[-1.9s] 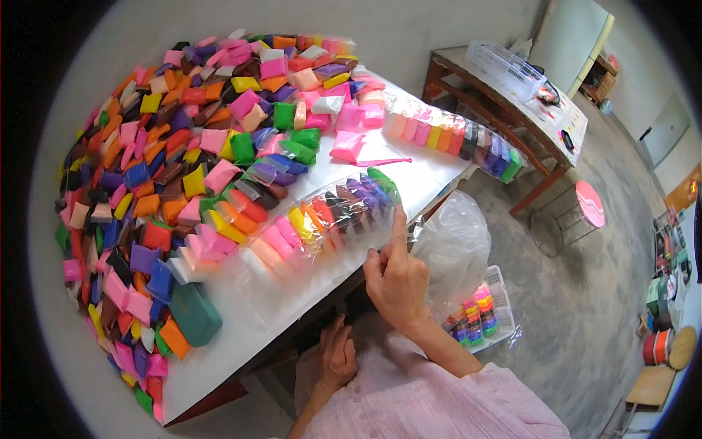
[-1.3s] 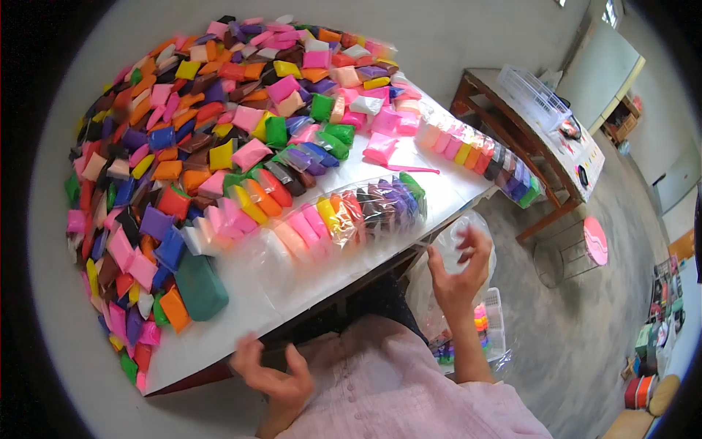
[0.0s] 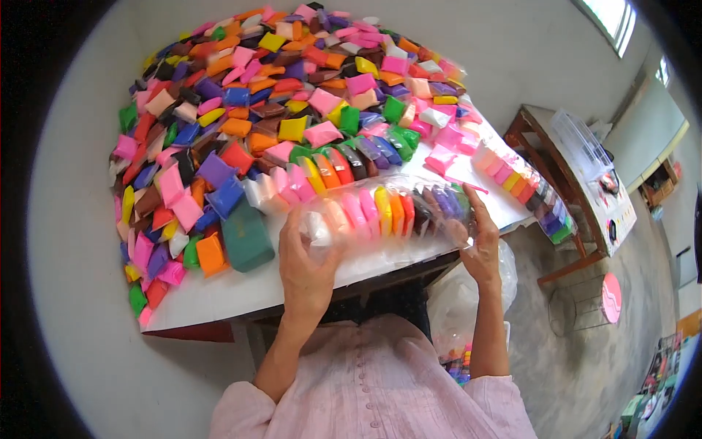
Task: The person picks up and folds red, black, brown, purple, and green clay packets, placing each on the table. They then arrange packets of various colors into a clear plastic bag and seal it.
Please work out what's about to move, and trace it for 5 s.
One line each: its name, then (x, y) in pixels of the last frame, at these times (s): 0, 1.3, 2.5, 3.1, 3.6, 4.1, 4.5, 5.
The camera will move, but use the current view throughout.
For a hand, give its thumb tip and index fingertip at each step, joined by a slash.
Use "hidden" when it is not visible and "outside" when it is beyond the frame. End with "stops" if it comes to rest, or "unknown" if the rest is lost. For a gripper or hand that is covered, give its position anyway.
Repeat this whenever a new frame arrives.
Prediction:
left hand: (340, 245)/(302, 207) (322, 260)/(311, 231) (341, 280)/(331, 250) (370, 271)/(360, 230) (384, 266)/(382, 225) (398, 268)/(399, 226) (415, 269)/(416, 229) (428, 266)/(429, 226)
right hand: (448, 221)/(466, 186) (444, 242)/(471, 211) (444, 237)/(460, 194) unknown

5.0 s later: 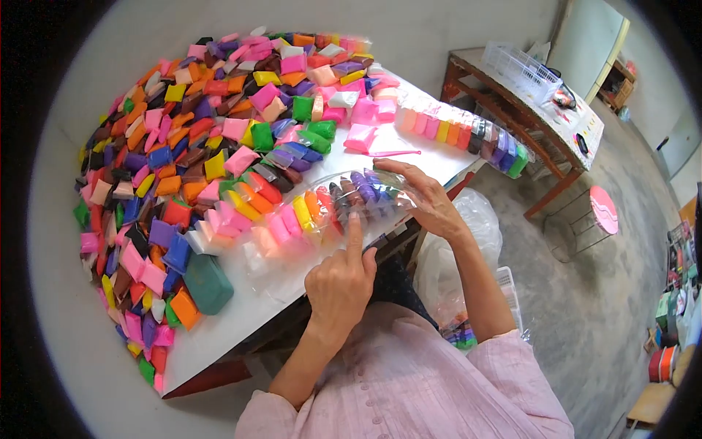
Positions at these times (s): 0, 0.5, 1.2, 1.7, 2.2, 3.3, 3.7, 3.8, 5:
clear plastic bag of colorful clay packets: (321, 212) (320, 211) (320, 213) (313, 216) (315, 217) (323, 224) (322, 219) (322, 219) (310, 202)
white clay packet: (249, 252) (249, 252) (249, 252) (249, 252) (256, 254) (261, 260) hidden hidden (253, 237)
left hand: (371, 252)/(353, 213) (383, 246)/(366, 205) (404, 245)/(389, 202) (272, 307)/(224, 308) (269, 284)/(254, 276) (283, 287)/(257, 254) (271, 279)/(259, 232) (267, 279)/(259, 233) (242, 231)/(246, 214)
right hand: (392, 196)/(381, 163) (392, 196)/(381, 163) (396, 193)/(379, 163) (375, 227)/(372, 163) (383, 216)/(372, 180) (403, 217)/(383, 193) (399, 214)/(379, 182) (399, 214)/(378, 181) (366, 172)/(360, 138)

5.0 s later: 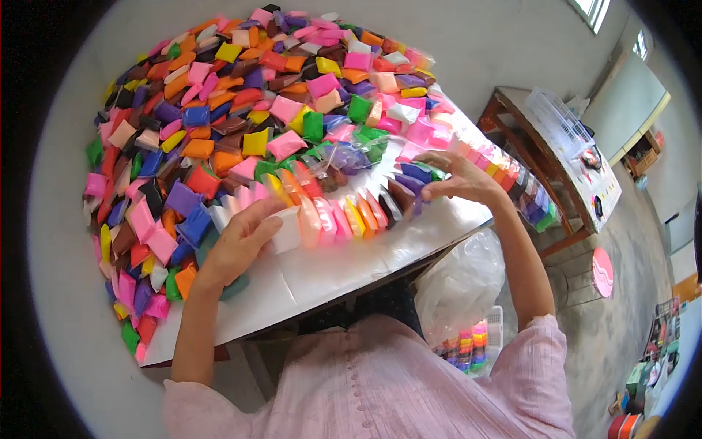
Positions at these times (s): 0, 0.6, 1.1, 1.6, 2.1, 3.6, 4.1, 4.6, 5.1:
left hand: (281, 224)/(285, 205) (280, 254)/(275, 233) (284, 263)/(275, 260) (284, 265)/(273, 261) (266, 260)/(265, 246) (283, 234)/(282, 226) (293, 255)/(284, 243) (296, 279)/(259, 234) (313, 268)/(284, 207)
right hand: (419, 196)/(415, 158) (426, 217)/(419, 177) (428, 227)/(433, 190) (409, 218)/(435, 183) (410, 223)/(435, 192) (413, 225)/(438, 193) (414, 225)/(436, 194) (413, 227)/(435, 183) (413, 228)/(431, 185)

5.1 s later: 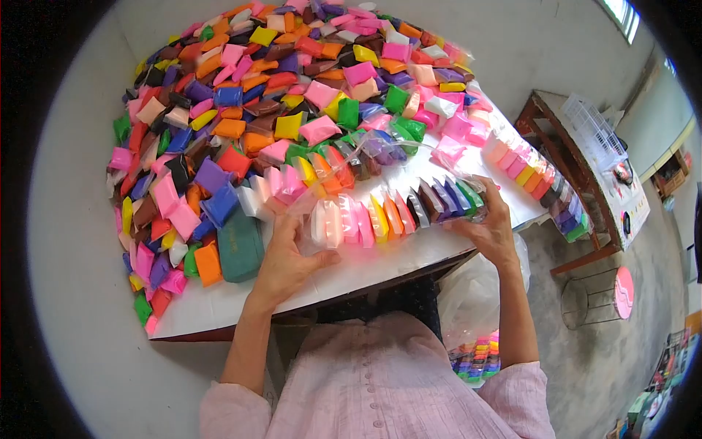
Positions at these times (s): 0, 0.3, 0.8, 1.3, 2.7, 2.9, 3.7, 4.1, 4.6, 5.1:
clear plastic bag of colorful clay packets: (391, 211) (389, 212) (386, 212) (387, 213) (371, 203) (368, 205) (368, 203) (365, 205) (368, 206) (361, 214)
white clay packet: (307, 226) (304, 226) (305, 225) (307, 226) hidden hidden hidden hidden hidden (304, 240)
left hand: (337, 256)/(314, 191) (340, 251)/(322, 198) (339, 253)/(316, 190) (336, 256)/(315, 197) (300, 239)/(303, 207) (296, 240)/(303, 209) (295, 246)/(300, 208) (292, 248)/(296, 206) (290, 252)/(296, 207) (294, 253)/(302, 209)
right hand: (445, 224)/(466, 181) (442, 221)/(460, 184) (440, 225)/(455, 187) (445, 231)/(456, 179) (308, 243)/(293, 233) (309, 245)/(291, 237) (316, 251)/(298, 236) (320, 250)/(295, 235) (311, 242)/(299, 226) (317, 254)/(303, 238)

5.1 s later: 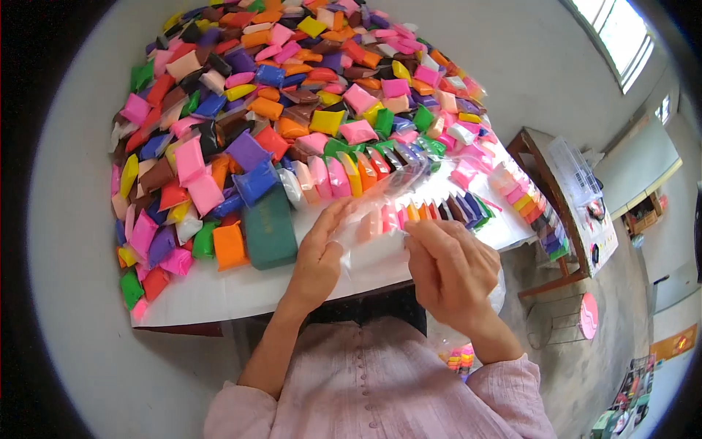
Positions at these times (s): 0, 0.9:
clear plastic bag of colorful clay packets: (415, 214) (435, 228)
white clay packet: (347, 233) (402, 318)
left hand: (335, 244)/(349, 202) (413, 321)/(407, 312)
right hand: (410, 239)/(414, 222) (418, 314)/(414, 307)

